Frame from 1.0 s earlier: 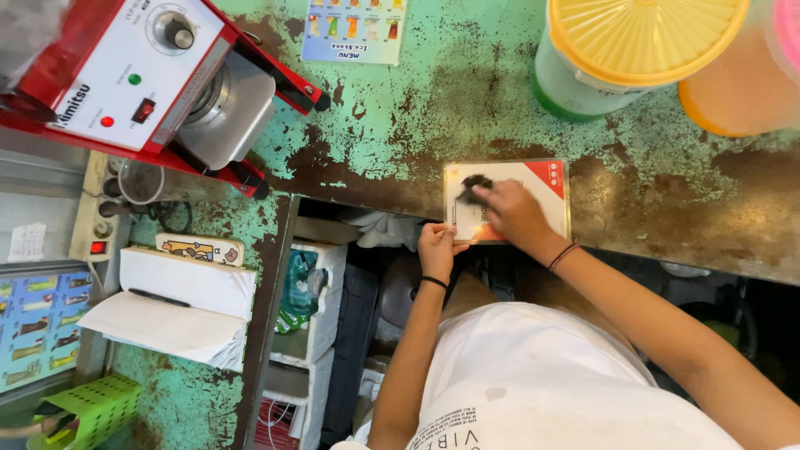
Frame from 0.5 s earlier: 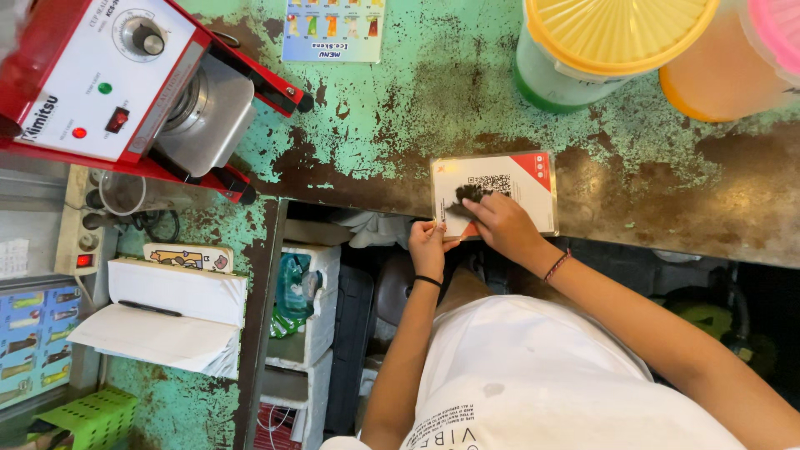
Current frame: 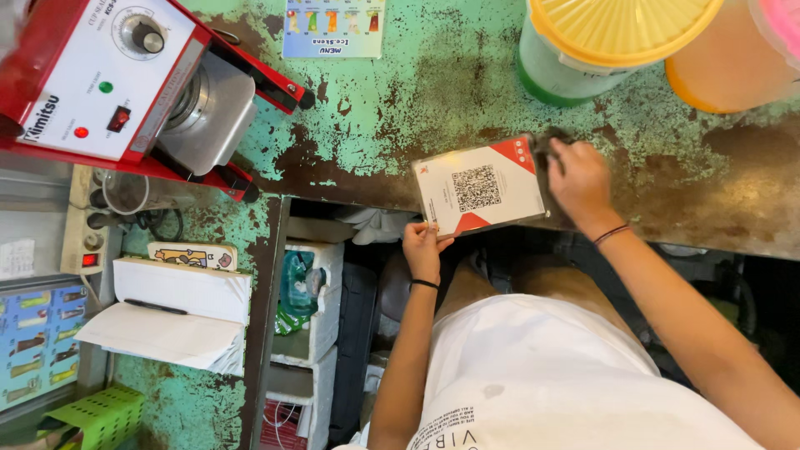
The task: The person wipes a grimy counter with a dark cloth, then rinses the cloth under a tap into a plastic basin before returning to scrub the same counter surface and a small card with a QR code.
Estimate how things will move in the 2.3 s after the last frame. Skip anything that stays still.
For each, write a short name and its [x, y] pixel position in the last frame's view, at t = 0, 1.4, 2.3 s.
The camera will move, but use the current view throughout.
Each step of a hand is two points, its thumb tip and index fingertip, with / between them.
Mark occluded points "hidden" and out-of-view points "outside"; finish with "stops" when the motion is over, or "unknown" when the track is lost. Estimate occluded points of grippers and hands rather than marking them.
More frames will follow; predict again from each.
dark cloth: [550, 144] [716, 179] outside
white and red QR code card: [481, 188] outside outside
left hand: [431, 225]/[428, 227] [447, 33]/[446, 5] [425, 155]/[400, 132]
right hand: [554, 166]/[554, 148] [728, 202]/[731, 182] outside

